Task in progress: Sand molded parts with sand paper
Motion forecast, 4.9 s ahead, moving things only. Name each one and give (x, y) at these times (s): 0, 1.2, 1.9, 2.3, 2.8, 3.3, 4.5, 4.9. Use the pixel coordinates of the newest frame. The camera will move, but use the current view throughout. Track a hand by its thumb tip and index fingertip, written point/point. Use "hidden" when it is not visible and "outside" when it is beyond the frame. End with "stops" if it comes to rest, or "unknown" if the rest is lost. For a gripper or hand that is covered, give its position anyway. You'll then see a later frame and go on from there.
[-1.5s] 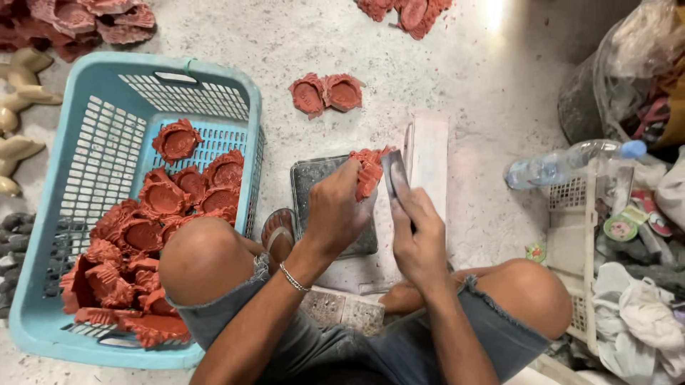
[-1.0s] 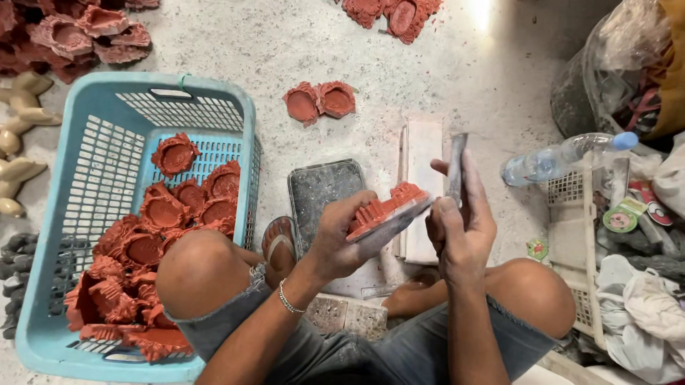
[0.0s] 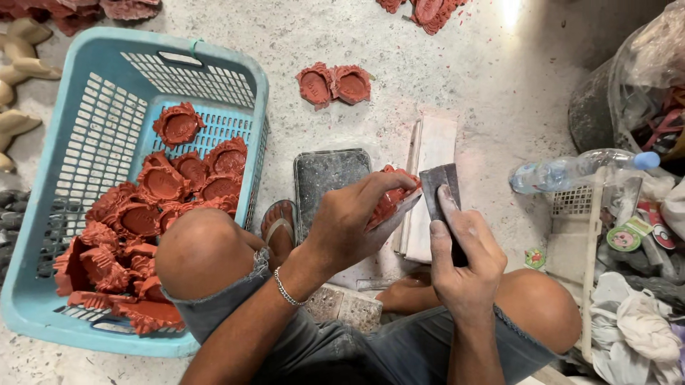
red ornate molded part: (390, 199) (391, 193) (380, 194) (381, 199) (389, 204) (388, 201) (386, 203) (387, 214)
folded dark sandpaper: (444, 209) (440, 200) (487, 230) (452, 231) (441, 248) (438, 222) (458, 249) (443, 238)
left hand: (409, 205)/(411, 185) (399, 209)/(408, 203) (390, 210)/(381, 196) (380, 210)/(372, 190) (401, 223)/(397, 206) (402, 214)/(409, 207) (385, 208)/(377, 197) (406, 232)/(393, 229)
right hand: (439, 223)/(443, 194) (434, 209)/(428, 185) (474, 245)/(499, 215) (443, 254)/(462, 218) (451, 264)/(459, 206) (432, 243)/(437, 195) (473, 250)/(456, 217) (456, 229)/(428, 213)

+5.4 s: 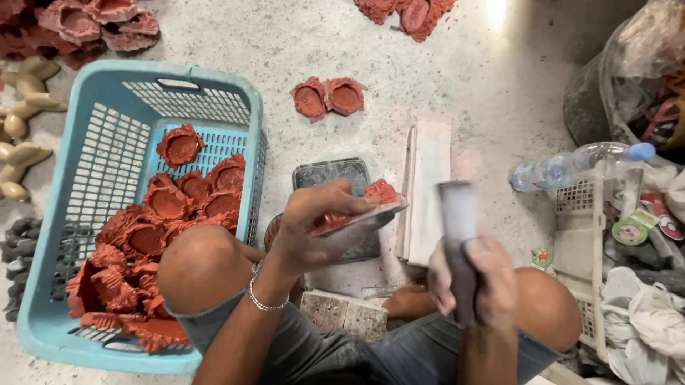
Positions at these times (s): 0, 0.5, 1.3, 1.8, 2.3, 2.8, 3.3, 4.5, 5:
red ornate molded part: (366, 210) (374, 230) (388, 234) (388, 232) (371, 232) (374, 230) (377, 218) (372, 193) (359, 181)
folded dark sandpaper: (461, 249) (442, 267) (439, 249) (507, 227) (473, 222) (483, 231) (451, 212) (427, 226) (396, 233)
left hand: (375, 224)/(374, 207) (378, 263)/(389, 241) (400, 260)/(402, 250) (395, 260)/(394, 244) (362, 222)/(352, 210) (371, 228)/(360, 210) (391, 228)/(381, 200) (380, 207)/(357, 221) (354, 197)/(341, 218)
right hand: (469, 243)/(446, 238) (446, 261)/(439, 263) (440, 224)/(431, 243) (513, 202)/(509, 222) (464, 224)/(459, 215) (440, 236)/(443, 220) (415, 220)/(419, 204) (426, 237)/(437, 197) (392, 241)/(383, 217)

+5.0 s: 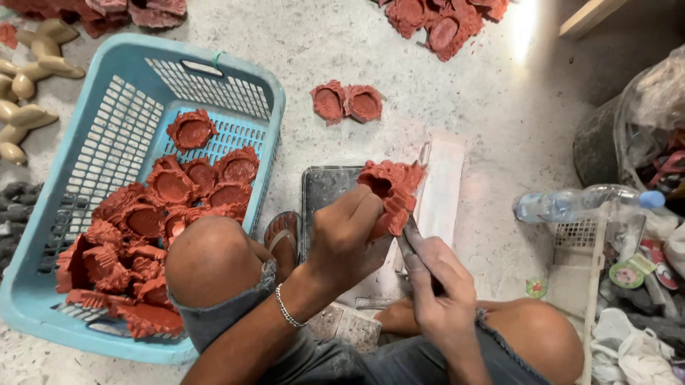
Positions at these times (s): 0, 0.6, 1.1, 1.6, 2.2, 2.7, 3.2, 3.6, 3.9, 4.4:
red ornate molded part: (391, 195) (380, 197) (394, 207) (391, 202) (387, 195) (398, 196) (399, 200) stops
folded dark sandpaper: (417, 251) (458, 253) (440, 250) (438, 239) (430, 231) (433, 229) (430, 220) (429, 229) (431, 224) (481, 257)
left hand: (383, 210)/(368, 230) (382, 214)/(376, 241) (402, 220)/(383, 242) (407, 213)/(389, 228) (388, 220)/(388, 216) (393, 218)/(392, 215) (393, 221)/(395, 214) (395, 221)/(398, 219) (396, 217)/(394, 219) (410, 218)/(375, 232)
right hand: (412, 259)/(406, 234) (459, 262)/(474, 220) (437, 265)/(451, 228) (442, 240)/(437, 202) (435, 233)/(430, 199) (436, 231)/(429, 200) (436, 231)/(430, 199) (440, 225)/(434, 195) (433, 232)/(429, 202) (492, 275)/(488, 229)

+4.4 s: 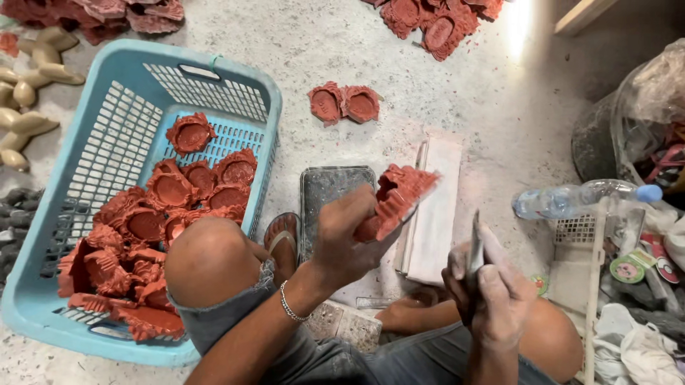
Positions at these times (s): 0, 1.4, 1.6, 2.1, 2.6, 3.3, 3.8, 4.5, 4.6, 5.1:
red ornate molded part: (396, 201) (379, 199) (379, 205) (372, 199) (380, 195) (380, 202) (361, 186) (389, 236) (393, 240) (414, 229)
folded dark sandpaper: (475, 255) (443, 250) (437, 244) (430, 240) (429, 240) (438, 238) (430, 238) (457, 223) (458, 226) (475, 221)
left hand: (403, 217)/(369, 231) (400, 210)/(377, 228) (387, 215)/(382, 235) (381, 212)/(376, 225) (372, 211)/(369, 218) (395, 209)/(376, 224) (370, 193)/(347, 209) (395, 229)/(403, 214) (396, 233)/(406, 211) (428, 272)/(419, 205)
right hand: (487, 272)/(482, 226) (432, 257)/(458, 249) (433, 243)/(447, 248) (427, 238)/(431, 240) (428, 242)/(437, 239) (432, 245)/(435, 238) (429, 244)/(424, 255) (438, 237)/(440, 221) (427, 239)/(434, 242) (450, 231)/(444, 237)

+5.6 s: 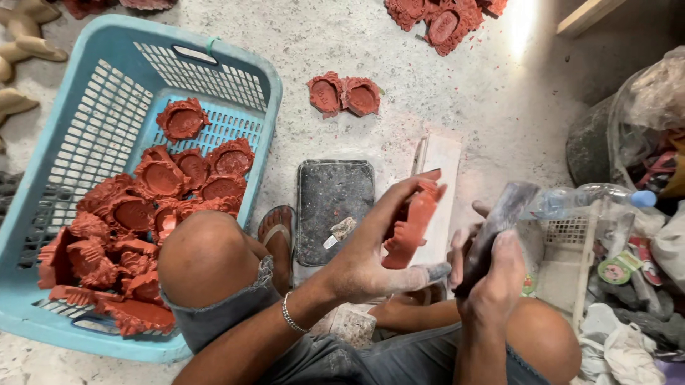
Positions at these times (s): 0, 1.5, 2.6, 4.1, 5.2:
red ornate molded part: (413, 225) (420, 225) (427, 245) (407, 223) (437, 237)
folded dark sandpaper: (495, 235) (458, 218) (467, 229) (450, 232) (503, 254)
left hand: (436, 276)/(435, 189) (426, 258)/(428, 180) (436, 287)/(437, 203) (418, 264)/(418, 187) (426, 248)/(409, 241)
right hand: (507, 232)/(475, 206) (459, 227)/(464, 214) (471, 232)/(469, 227) (457, 239)/(454, 240) (464, 256)/(499, 237)

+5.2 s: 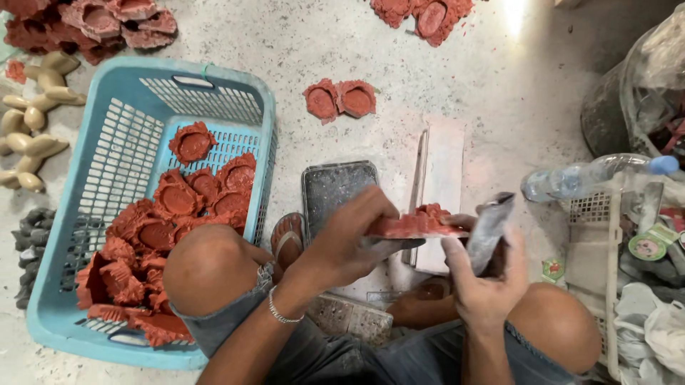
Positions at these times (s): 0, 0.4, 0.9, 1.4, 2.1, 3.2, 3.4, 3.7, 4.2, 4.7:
red ornate molded part: (417, 225) (412, 225) (375, 192) (374, 191) (372, 185) (374, 184) stops
folded dark sandpaper: (487, 235) (481, 233) (429, 236) (402, 238) (394, 219) (398, 218) (397, 244) (412, 245) (389, 228) (393, 235)
left hand: (407, 236)/(387, 231) (415, 243)/(384, 237) (362, 219)/(356, 219) (369, 210)/(356, 215) (376, 204)/(363, 201) (374, 200)/(365, 204) (368, 192)/(366, 202) (381, 201)/(358, 209) (380, 195)/(365, 208) (365, 206)/(365, 205)
right hand: (448, 241)/(481, 218) (447, 238)/(471, 205) (429, 253)/(420, 238) (412, 264)/(405, 229) (395, 239)/(389, 201) (404, 231)/(390, 201) (397, 257)/(383, 223) (424, 273)/(415, 234) (396, 247)/(387, 211) (399, 253)/(388, 218)

